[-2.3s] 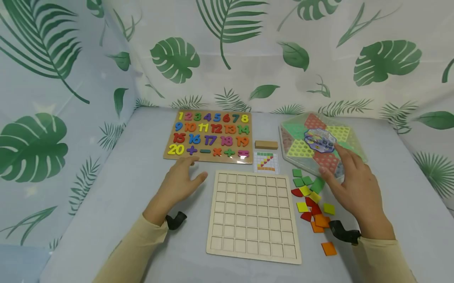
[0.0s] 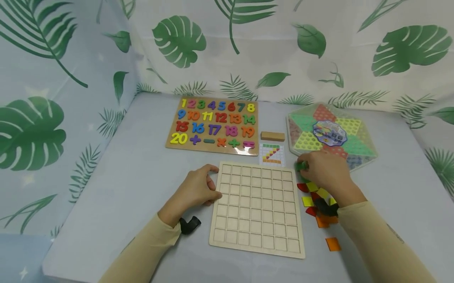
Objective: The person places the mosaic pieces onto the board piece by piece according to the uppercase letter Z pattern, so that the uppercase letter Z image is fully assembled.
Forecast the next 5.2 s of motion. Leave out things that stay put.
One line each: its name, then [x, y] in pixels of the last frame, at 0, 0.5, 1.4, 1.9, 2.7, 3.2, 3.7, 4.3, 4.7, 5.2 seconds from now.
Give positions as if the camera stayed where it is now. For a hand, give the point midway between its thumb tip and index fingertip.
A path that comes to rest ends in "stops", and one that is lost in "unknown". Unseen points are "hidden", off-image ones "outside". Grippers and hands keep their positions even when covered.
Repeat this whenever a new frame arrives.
green square mosaic tile: [302, 166] [271, 167] [237, 168] stops
green square mosaic tile: [314, 175] [314, 175] [314, 175] [314, 175] [314, 175] [314, 175] [313, 175] [313, 172] [295, 166] [259, 166]
right hand: [306, 168] [278, 170] [243, 171] [249, 167] [306, 176] [319, 178] [317, 177] [315, 176] [299, 169] [263, 169]

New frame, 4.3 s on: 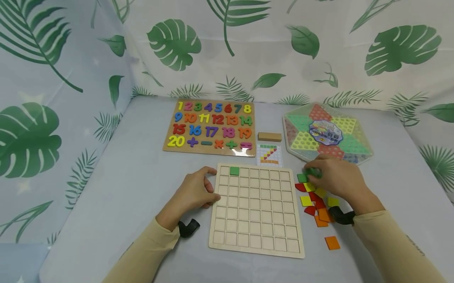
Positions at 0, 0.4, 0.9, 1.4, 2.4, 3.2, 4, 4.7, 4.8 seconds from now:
green square mosaic tile: [311, 171] [293, 166] [257, 167] [245, 170] stops
green square mosaic tile: [302, 178] [302, 178] [302, 178] [302, 178] [302, 178] [302, 178] [303, 176] [294, 171] [289, 170]
right hand: [313, 175] [297, 169] [261, 169] [248, 173] [259, 170] [296, 175] [304, 178] [297, 171] [293, 171]

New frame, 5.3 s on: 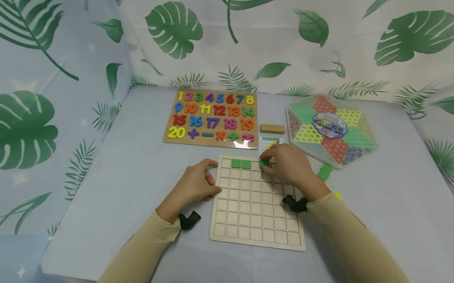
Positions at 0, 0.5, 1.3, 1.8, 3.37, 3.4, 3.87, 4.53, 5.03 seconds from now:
green square mosaic tile: [323, 175] [323, 175] [323, 175] [323, 175] [321, 175] [321, 175] [318, 169] [272, 165] [266, 166]
right hand: [270, 164] [262, 165] [284, 166] [316, 173] [324, 178] [324, 178] [319, 171] [275, 167] [271, 168]

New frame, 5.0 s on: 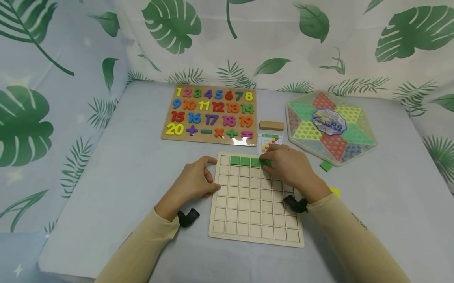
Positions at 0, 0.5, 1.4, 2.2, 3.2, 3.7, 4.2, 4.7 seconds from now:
green square mosaic tile: [326, 166] [326, 166] [327, 168] [321, 167] [314, 163] [283, 164] [276, 164] [275, 164]
right hand: [270, 165] [285, 162] [331, 173] [324, 171] [317, 166] [288, 165] [281, 166] [281, 166]

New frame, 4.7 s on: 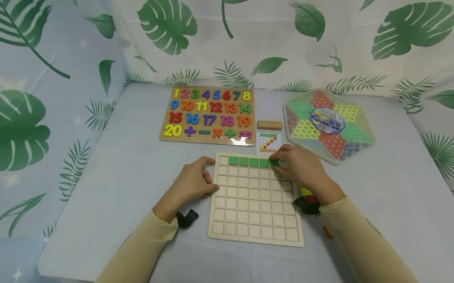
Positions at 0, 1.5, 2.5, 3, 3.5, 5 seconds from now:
red quarter-circle mosaic tile: hidden [302, 171] [291, 172] [279, 173] [275, 173] [275, 174]
right hand: [280, 165] [308, 174] [295, 172] [282, 176] [279, 176] [298, 177]

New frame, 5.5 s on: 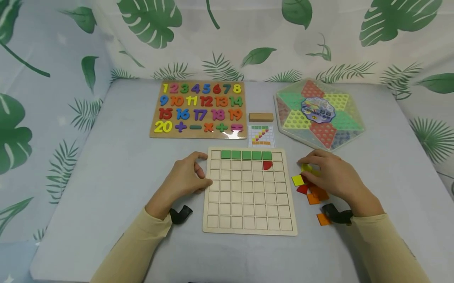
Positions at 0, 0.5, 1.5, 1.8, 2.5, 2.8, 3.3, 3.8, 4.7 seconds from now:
yellow square mosaic tile: [306, 168] [307, 165] [270, 161] [260, 163] stops
right hand: [307, 169] [311, 167] [276, 163] [266, 165] [264, 166] [265, 166] [280, 169] [303, 178] [308, 172]

